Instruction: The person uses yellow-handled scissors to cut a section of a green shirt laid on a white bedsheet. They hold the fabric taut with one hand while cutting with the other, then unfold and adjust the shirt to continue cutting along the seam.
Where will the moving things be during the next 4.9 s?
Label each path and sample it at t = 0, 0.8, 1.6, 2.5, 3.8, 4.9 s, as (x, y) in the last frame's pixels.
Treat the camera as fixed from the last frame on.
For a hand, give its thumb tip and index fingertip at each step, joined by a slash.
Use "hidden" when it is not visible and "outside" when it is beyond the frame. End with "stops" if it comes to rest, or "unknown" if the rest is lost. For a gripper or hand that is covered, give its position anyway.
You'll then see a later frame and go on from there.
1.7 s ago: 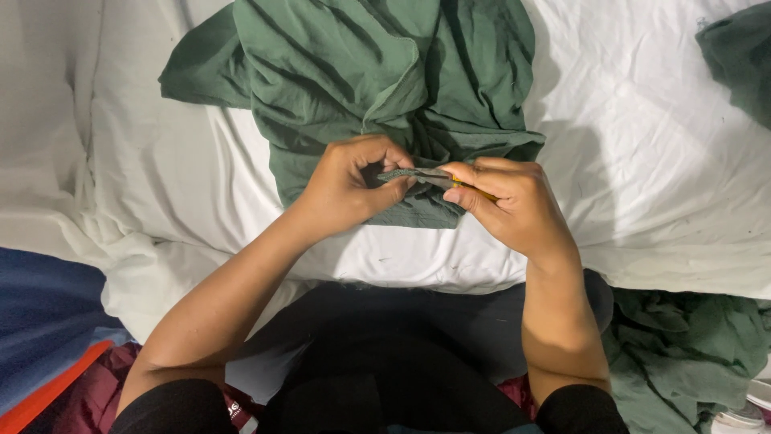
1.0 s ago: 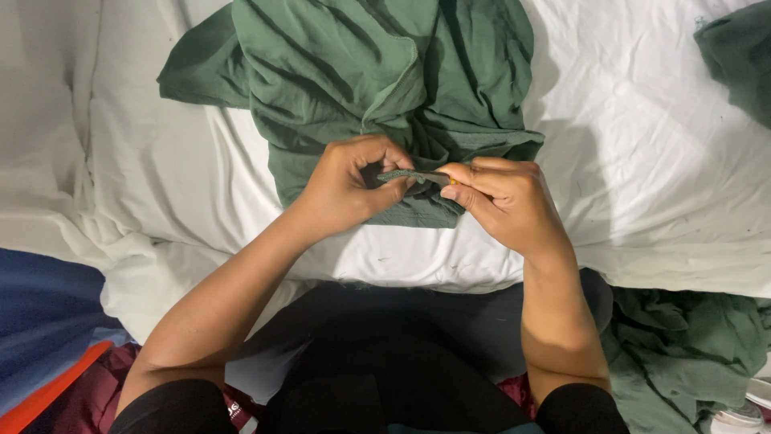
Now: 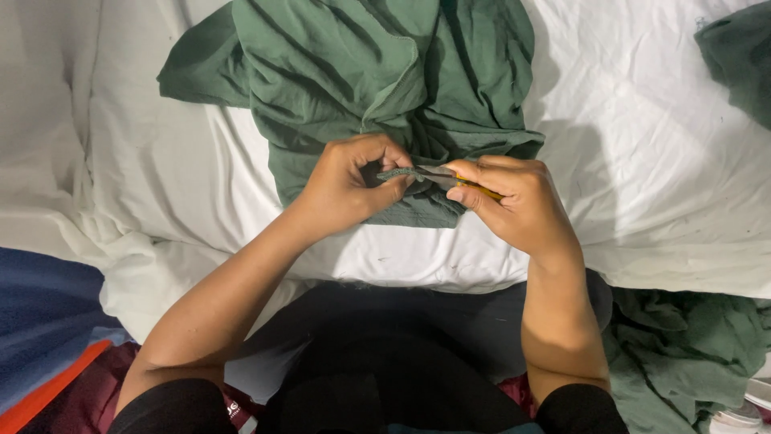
right hand: (451, 185)/(445, 167) (429, 186)/(434, 168) (459, 175)/(454, 157) (451, 176)/(444, 164) stops

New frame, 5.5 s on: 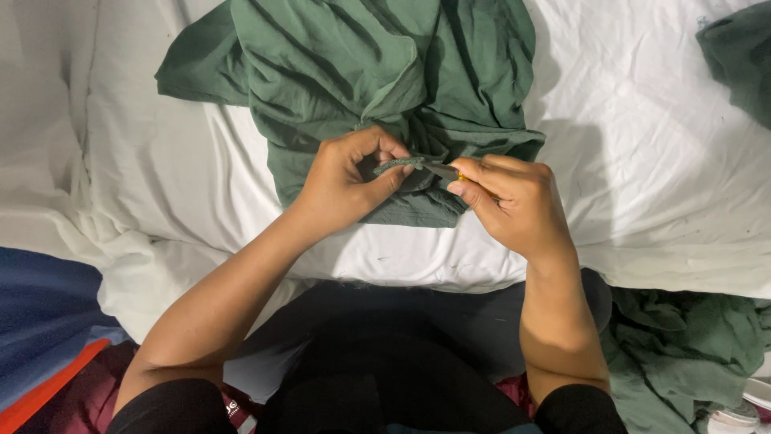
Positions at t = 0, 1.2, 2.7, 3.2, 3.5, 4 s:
left hand: (407, 170)/(407, 159) (408, 172)/(408, 159) (411, 178)/(412, 164) (418, 175)/(425, 163) (418, 169)/(423, 154) (415, 166)/(422, 154)
right hand: (456, 180)/(448, 167) (454, 183)/(450, 165) (435, 177)/(440, 163) (447, 167)/(443, 170) (464, 168)/(451, 160) (460, 178)/(450, 165)

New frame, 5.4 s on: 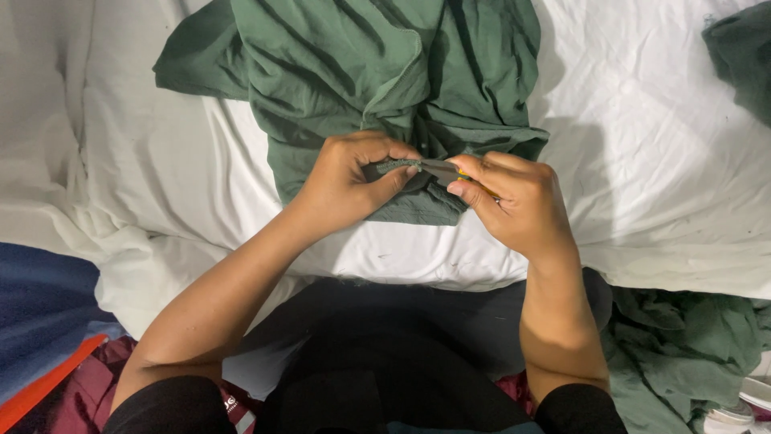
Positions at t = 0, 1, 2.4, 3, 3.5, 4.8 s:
yellow-handled scissors: (461, 172) (458, 174) (496, 159) (547, 146) (554, 148) (523, 191)
left hand: (413, 168)/(421, 157) (410, 170)/(419, 157) (406, 150)/(412, 147) (416, 167)/(418, 112) (414, 164)/(415, 168) (252, 69)/(244, 79)
right hand: (455, 181)/(450, 163) (456, 177)/(450, 163) (466, 164)/(477, 155) (522, 158)/(527, 149) (513, 148)/(533, 140) (490, 179)/(494, 187)

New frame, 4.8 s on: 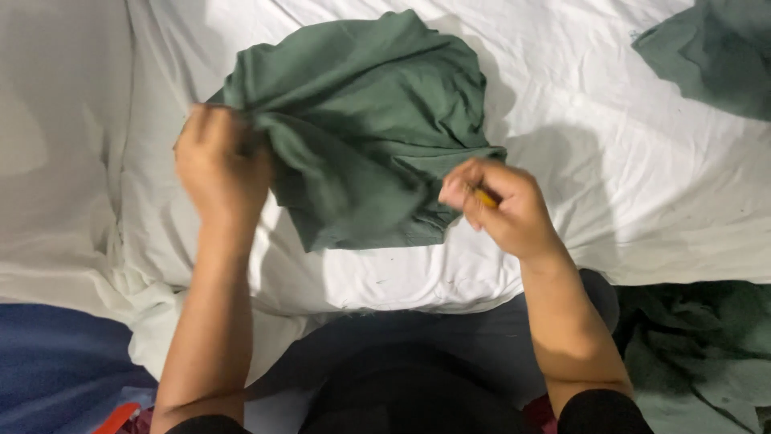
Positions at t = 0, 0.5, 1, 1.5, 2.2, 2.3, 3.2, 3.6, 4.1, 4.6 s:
yellow-handled scissors: (479, 195) (472, 107) (489, 198) (471, 102) (495, 177) (479, 154) (501, 160) (495, 150) (510, 147) (475, 155)
left hand: (248, 136)/(241, 143) (245, 152)/(244, 108) (351, 182)/(355, 165) (376, 209)/(377, 184) (358, 185)/(364, 173) (347, 180)/(354, 165) (302, 152)/(304, 146) (326, 199)/(323, 189) (270, 161)/(252, 135) (291, 173)/(307, 157)
right hand: (449, 190)/(454, 197) (463, 108)/(472, 107) (460, 204)/(480, 230) (463, 110)/(468, 110) (465, 183)/(463, 182) (456, 159)/(459, 144) (495, 119)/(490, 128) (474, 149)/(477, 148) (507, 152)/(505, 135) (454, 167)/(466, 136)

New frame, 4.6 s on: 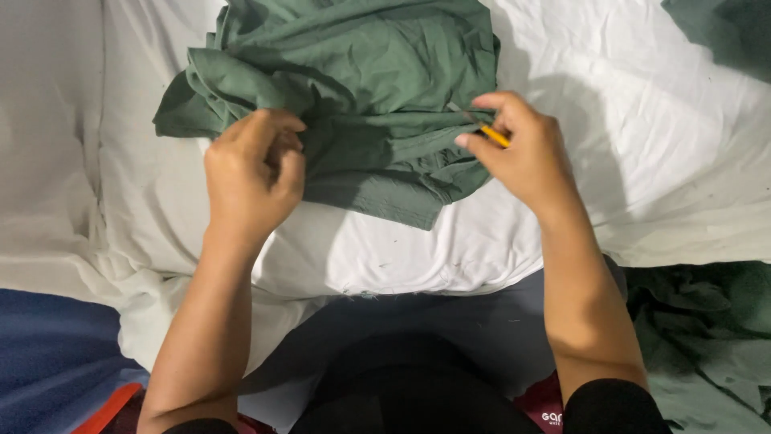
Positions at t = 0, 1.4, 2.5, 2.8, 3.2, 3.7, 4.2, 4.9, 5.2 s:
green shirt: (355, 99) (430, 81) (432, 84) (424, 86) (423, 109) (418, 106) (414, 105) (405, 107) (416, 113)
yellow-handled scissors: (484, 128) (677, 109) (656, 64) (454, 125) (518, 96) (460, 172) (449, 177) (560, 100) (574, 85)
left hand: (282, 149)/(299, 130) (273, 135)/(266, 79) (299, 131)/(276, 115) (349, 135)/(347, 128) (344, 155)/(356, 163) (355, 159)/(381, 162) (302, 120)/(319, 106) (293, 110)/(294, 98) (327, 223)/(336, 128)
right hand: (461, 140)/(475, 106) (624, 100)/(675, 62) (644, 80)/(655, 52) (439, 122)/(462, 117) (497, 101)/(488, 108) (422, 149)/(416, 154) (405, 206)/(413, 163) (529, 90)/(527, 84) (534, 83)/(533, 74)

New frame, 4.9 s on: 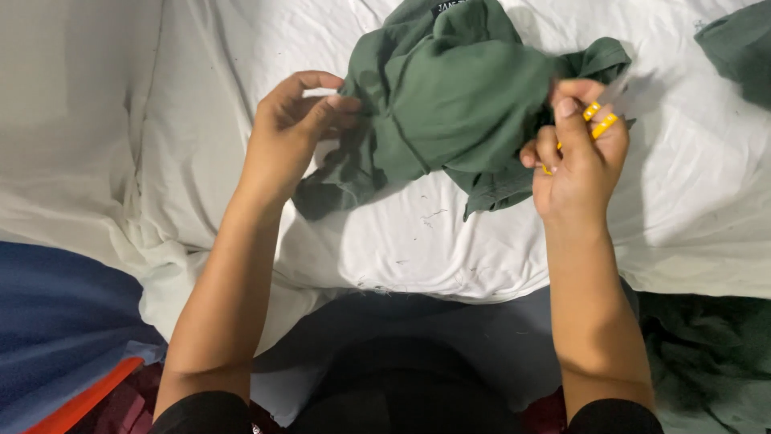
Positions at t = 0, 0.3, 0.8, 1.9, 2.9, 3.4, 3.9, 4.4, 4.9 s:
green shirt: (443, 108) (453, 115) (435, 114) (442, 106) (499, 115) (444, 82) (442, 96) (508, 134) (480, 106)
yellow-handled scissors: (596, 115) (611, 101) (552, 153) (626, 84) (601, 109) (569, 109) (528, 108) (652, 137) (586, 104)
left hand: (339, 99)/(341, 88) (355, 212)/(373, 123) (221, 82)/(218, 59) (477, 338)/(483, 324) (464, 88)/(461, 30) outside (390, 84)/(388, 74) (443, 150)/(464, 67) (425, 48)/(445, 37)
right hand: (566, 102)/(564, 96) (573, 96)/(571, 88) (513, 166)/(510, 156) (618, 89)/(616, 74) (554, 122)/(574, 80) (562, 100)/(557, 79) (498, 125)/(537, 75) (613, 172)/(585, 135) (551, 92)/(547, 90)

